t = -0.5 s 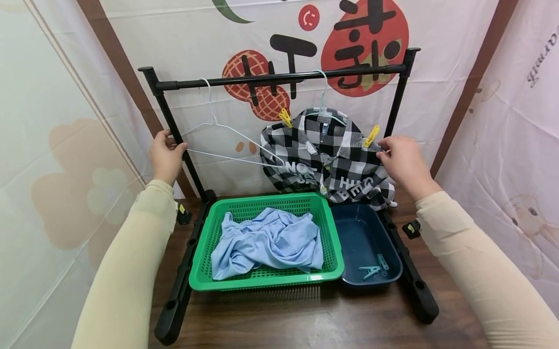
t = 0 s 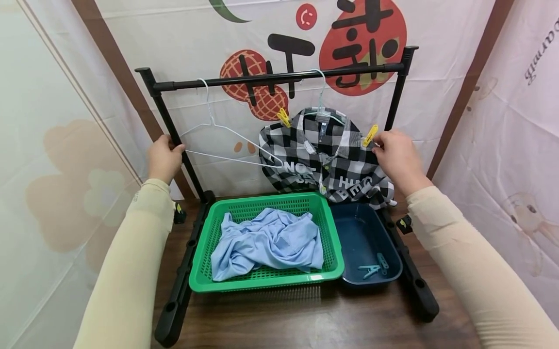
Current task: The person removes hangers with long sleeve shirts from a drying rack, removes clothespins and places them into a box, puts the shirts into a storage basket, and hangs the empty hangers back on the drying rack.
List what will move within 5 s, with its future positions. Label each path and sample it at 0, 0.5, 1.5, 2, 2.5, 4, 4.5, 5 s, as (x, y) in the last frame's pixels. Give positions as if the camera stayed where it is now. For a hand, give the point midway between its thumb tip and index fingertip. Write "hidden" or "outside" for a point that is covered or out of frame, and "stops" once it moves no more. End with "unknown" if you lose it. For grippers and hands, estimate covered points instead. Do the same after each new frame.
black and white plaid shirt: (324, 159) (325, 159) (325, 146) (327, 155) (325, 166) (329, 194) (321, 187) (308, 168)
pale teal hanger: (321, 110) (322, 110) (321, 90) (323, 102) (326, 118) (328, 179) (309, 167) (292, 133)
yellow clothespin: (370, 136) (370, 136) (377, 114) (381, 127) (381, 143) (384, 185) (376, 166) (371, 131)
yellow clothespin: (284, 117) (284, 117) (280, 99) (281, 112) (282, 125) (283, 191) (263, 181) (244, 152)
left hand: (169, 142) (171, 145) (171, 151) (172, 152) (174, 152) (175, 156) stops
right hand: (362, 146) (363, 148) (369, 124) (374, 137) (373, 153) (379, 191) (370, 169) (366, 137)

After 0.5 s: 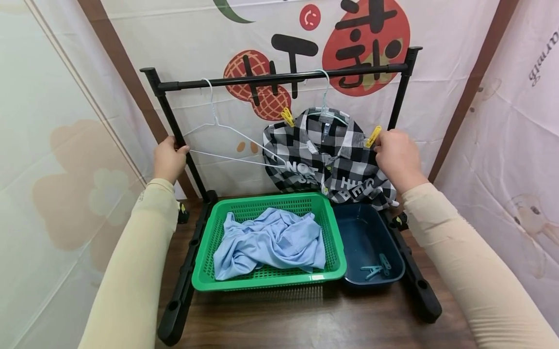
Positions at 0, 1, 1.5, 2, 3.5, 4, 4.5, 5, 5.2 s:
black and white plaid shirt: (328, 159) (327, 146) (329, 155) (328, 166) (331, 194) (323, 187) (312, 167) (303, 146) (296, 135)
pale teal hanger: (325, 111) (324, 90) (326, 102) (329, 118) (331, 179) (312, 167) (296, 133) (288, 85) (287, 65)
yellow clothespin: (373, 137) (380, 115) (384, 127) (384, 144) (387, 185) (379, 166) (375, 132) (378, 93) (382, 76)
yellow clothespin: (287, 117) (283, 99) (284, 112) (286, 125) (285, 191) (266, 180) (248, 151) (231, 110) (219, 93)
left hand: (174, 144) (175, 150) (176, 151) (177, 152) (179, 155) (180, 156) stops
right hand: (365, 148) (372, 125) (377, 138) (376, 153) (381, 192) (373, 170) (369, 137) (373, 100) (378, 86)

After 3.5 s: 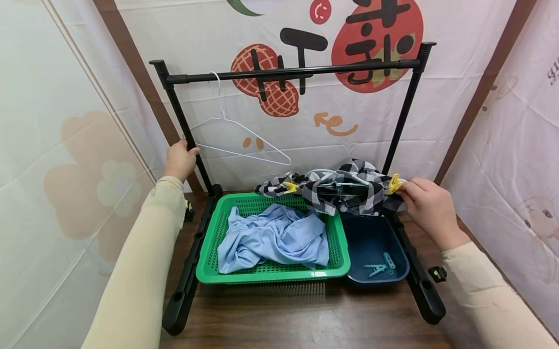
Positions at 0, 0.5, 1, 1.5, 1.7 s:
black and white plaid shirt: (336, 192) (329, 184) (318, 164) (310, 141) (304, 130)
pale teal hanger: (336, 176) (318, 164) (302, 129) (296, 79) (295, 58)
yellow clothespin: (394, 184) (387, 164) (383, 129) (388, 88) (393, 71)
yellow clothespin: (290, 187) (271, 176) (254, 146) (237, 104) (226, 86)
right hand: (387, 191) (380, 168) (377, 134) (383, 96) (388, 81)

